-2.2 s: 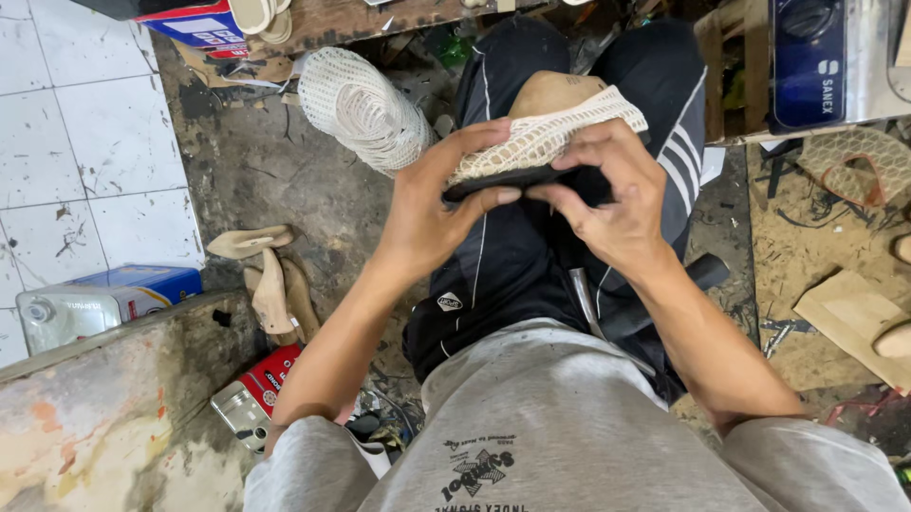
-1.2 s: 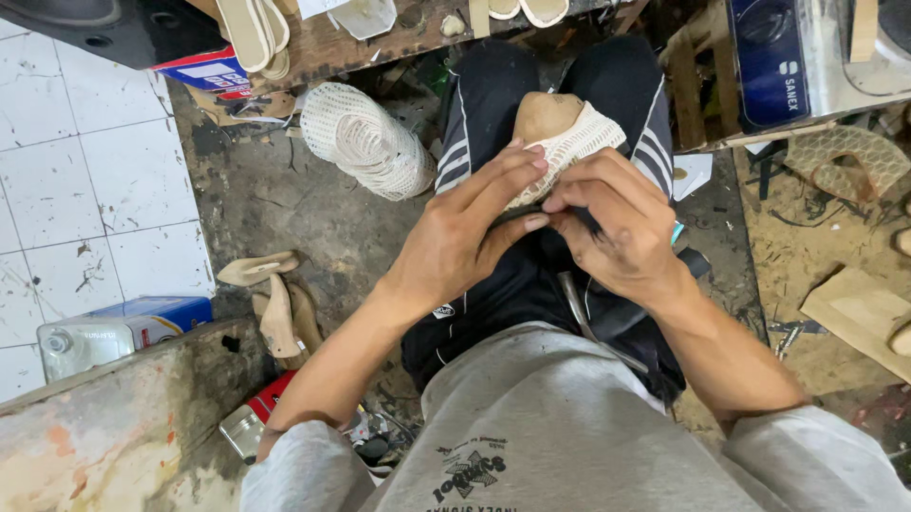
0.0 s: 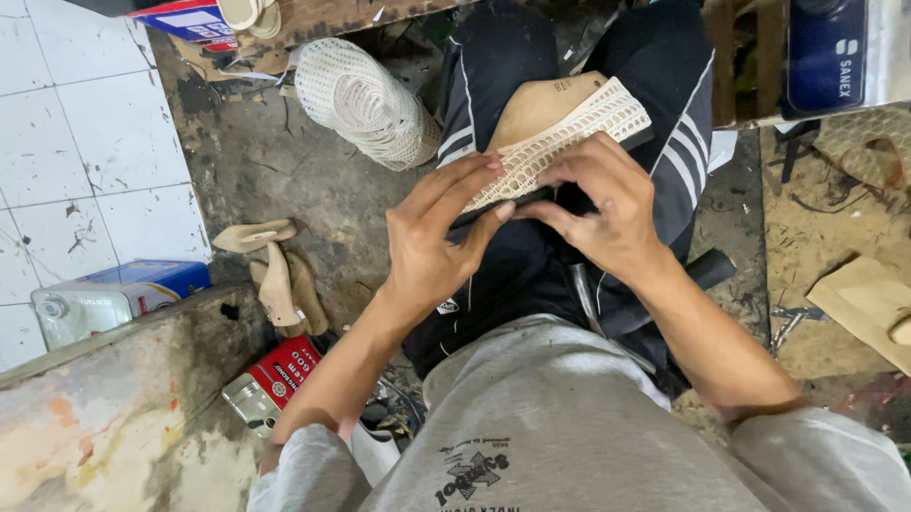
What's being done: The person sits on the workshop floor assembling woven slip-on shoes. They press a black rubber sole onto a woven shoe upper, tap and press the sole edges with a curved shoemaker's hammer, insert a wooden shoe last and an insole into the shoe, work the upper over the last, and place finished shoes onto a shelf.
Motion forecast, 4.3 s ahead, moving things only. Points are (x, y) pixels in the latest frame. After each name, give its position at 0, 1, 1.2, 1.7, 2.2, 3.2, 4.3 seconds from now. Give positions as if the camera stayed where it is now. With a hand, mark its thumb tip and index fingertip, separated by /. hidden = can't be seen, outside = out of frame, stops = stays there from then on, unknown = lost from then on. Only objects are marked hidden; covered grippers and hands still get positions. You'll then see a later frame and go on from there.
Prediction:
woven shoe with black sole on a wooden last: (548, 142) (541, 150) (541, 154) (540, 136) (568, 150) (561, 172) (533, 219)
left hand: (508, 205)/(499, 164) (540, 207)/(520, 141) (535, 199)/(518, 145) (532, 177)/(516, 124) (510, 161)/(505, 133) (553, 193)/(537, 143) (492, 191)/(502, 143)
right hand: (522, 210)/(546, 173) (552, 200)/(568, 144) (546, 201)/(554, 140) (541, 183)/(542, 117) (649, 199)/(647, 83) (593, 200)/(636, 130) (555, 233)/(603, 172)

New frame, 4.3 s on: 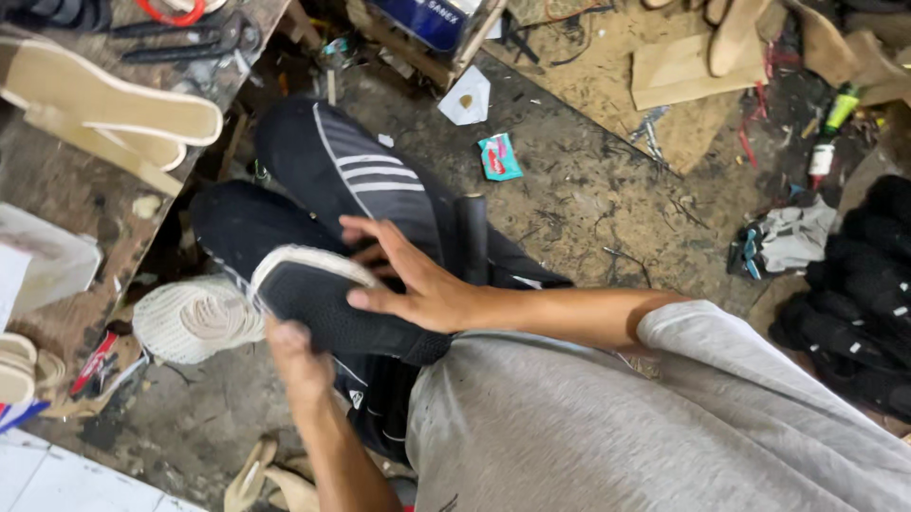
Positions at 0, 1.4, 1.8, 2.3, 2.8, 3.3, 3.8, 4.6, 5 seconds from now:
woven shoe with black sole on a wooden last: (342, 302) (338, 295) (330, 288) (322, 278) (324, 290) (329, 289) (378, 298) (400, 291) (392, 283)
curved shoemaker's hammer with black handle: (473, 256) (504, 282) (471, 295) (459, 287) (469, 296) (483, 303) (516, 282) (464, 230) (431, 226)
left hand: (290, 318)/(275, 272) (219, 213)/(261, 221) (205, 195)/(257, 197) (217, 167)/(267, 177) (202, 194)/(254, 197) (195, 206)/(248, 211) (266, 200)/(308, 191) (302, 197)/(365, 201) (305, 194)/(370, 204)
right hand: (356, 301)/(345, 227) (470, 288)/(472, 262) (456, 298)/(456, 272) (458, 288)/(459, 275) (464, 301)/(457, 281) (473, 308)/(465, 282) (482, 286)/(471, 264) (431, 246)/(420, 241) (403, 218)/(397, 221)

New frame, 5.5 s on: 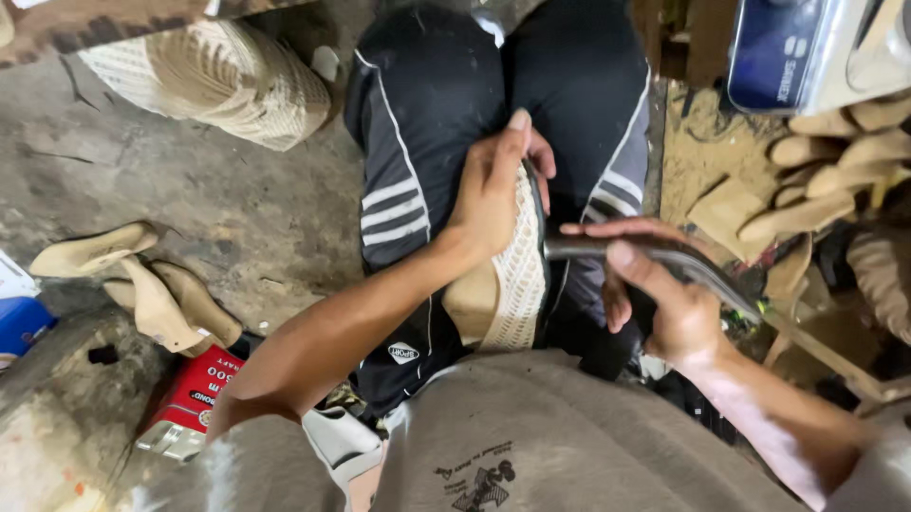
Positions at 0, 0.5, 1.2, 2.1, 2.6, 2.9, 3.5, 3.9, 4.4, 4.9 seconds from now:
woven shoe with black sole on a wooden last: (510, 270) (509, 267) (450, 256) (432, 238) (451, 246) (454, 248) (461, 254) stops
curved shoemaker's hammer with black handle: (641, 267) (650, 249) (549, 318) (546, 309) stops
thin black rod: hidden hidden hidden hidden (676, 276) (670, 152) (672, 101) (691, 105) (674, 103) (658, 125)
left hand: (510, 117)/(541, 174) (513, 117)/(538, 172) (441, 114)/(481, 131) (414, 89)/(454, 114) (429, 98)/(473, 125) (429, 101)/(475, 126) (437, 104)/(481, 131) (439, 107)/(484, 133) (443, 109)/(489, 136) (451, 114)/(494, 138)
right hand: (612, 260)/(595, 237) (605, 230)/(590, 206) (542, 335)/(539, 296) unknown

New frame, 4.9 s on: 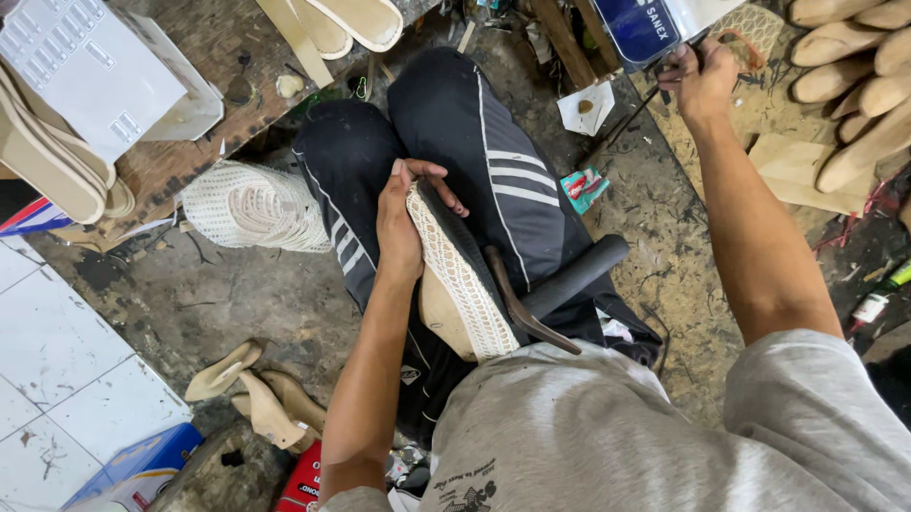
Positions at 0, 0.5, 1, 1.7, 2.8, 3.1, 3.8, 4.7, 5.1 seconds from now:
woven shoe with black sole on a wooden last: (458, 276) (458, 279) (472, 275) (478, 275) (450, 259) (449, 266) (428, 271) (463, 227) (462, 217)
curved shoemaker's hammer with black handle: (542, 300) (531, 308) (558, 219) (492, 93) (572, 335) (554, 346) (560, 320) (627, 328) (606, 316)
left hand: (396, 166)/(440, 172) (406, 167)/(448, 171) (410, 146)/(483, 168) (423, 144)/(474, 162) (426, 173)/(508, 193) (433, 192)/(507, 205) (388, 252)/(382, 209) (487, 249)/(480, 229) (497, 260)/(480, 233)
right hand: (677, 29)/(668, 33) (568, 336)/(536, 295) (547, 223)/(532, 201) (490, 160)/(477, 156) (576, 289)/(556, 256) (584, 285)/(561, 251) (541, 302)/(522, 275) (601, 327)/(586, 305) (611, 294)/(592, 283)

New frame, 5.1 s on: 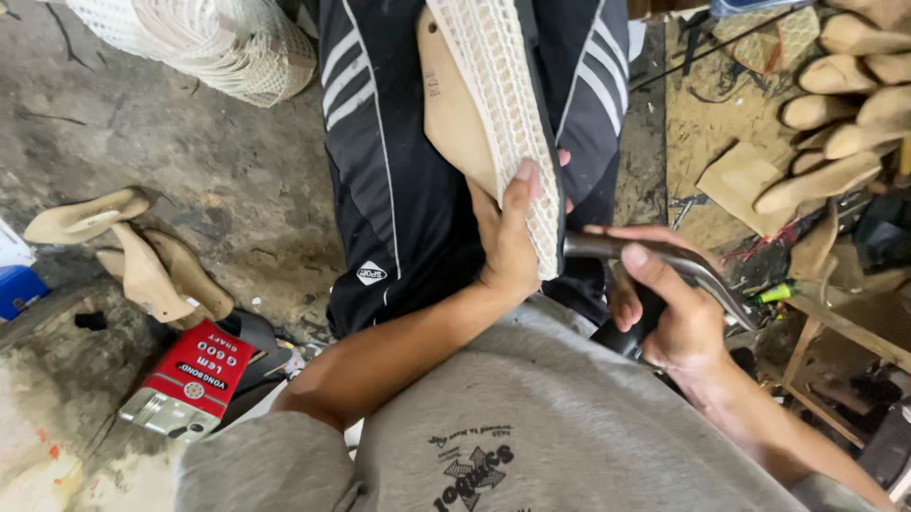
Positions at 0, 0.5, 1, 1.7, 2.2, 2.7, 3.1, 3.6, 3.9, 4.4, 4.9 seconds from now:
woven shoe with black sole on a wooden last: (495, 107) (497, 110) (502, 118) (507, 127) (495, 117) (489, 186) (487, 173) (482, 150) (479, 145) (479, 168) (517, 71)
curved shoemaker's hammer with black handle: (652, 270) (644, 252) (658, 224) (659, 143) (644, 99) (628, 172) (638, 171) (632, 154) (657, 115) (666, 44) (688, 127)
left hand: (523, 173)/(503, 134) (527, 181)/(506, 137) (532, 194)/(522, 147) (540, 210)/(533, 165) (529, 208)/(514, 155) (505, 92)/(495, 66) (512, 103)/(503, 76) (509, 106)/(499, 71) (513, 112)/(501, 69) (495, 93)/(491, 72) (538, 37)/(544, 21)
right hand: (643, 248)/(619, 230) (641, 236)/(625, 220) (616, 210)/(609, 196) (609, 130)/(609, 115) (620, 82)/(603, 60) (622, 164)/(598, 141) (605, 174)/(589, 155) (632, 154)/(608, 135) (600, 128)/(590, 113) (624, 77)/(606, 58) (711, 138)/(678, 89)

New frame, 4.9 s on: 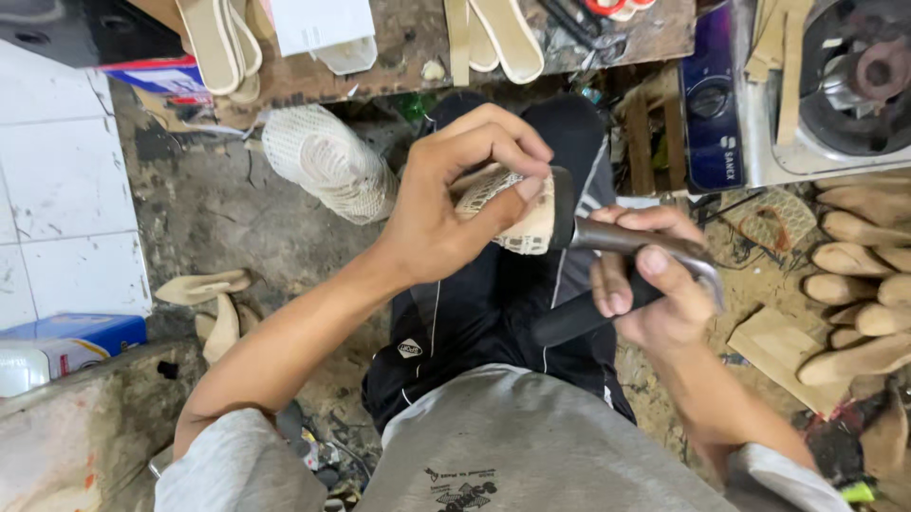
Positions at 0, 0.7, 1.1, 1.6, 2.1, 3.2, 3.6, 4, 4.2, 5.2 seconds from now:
woven shoe with black sole on a wooden last: (515, 208) (528, 233) (513, 256) (521, 282) (527, 280) (530, 292) (532, 296) (533, 297) (529, 282) (550, 295)
curved shoemaker's hammer with black handle: (638, 259) (654, 300) (653, 297) (648, 380) (635, 368) (631, 323) (623, 293) (630, 266) (632, 256) (628, 256)
left hand: (526, 193)/(528, 187) (550, 266)/(541, 247) (505, 269)/(506, 239) (521, 310)/(530, 296) (527, 321)/(527, 304) (529, 343)/(530, 324) (532, 346)/(530, 326) (536, 344)/(532, 325) (533, 330)/(532, 312) (548, 350)/(548, 329)
right hand: (653, 266)/(629, 235) (656, 310)/(636, 276) (641, 317)/(618, 289) (637, 367)/(613, 352) (616, 357)/(607, 343) (597, 314)/(595, 303) (611, 280)/(601, 274) (581, 262)/(583, 244) (599, 260)/(592, 246) (627, 241)/(614, 233)

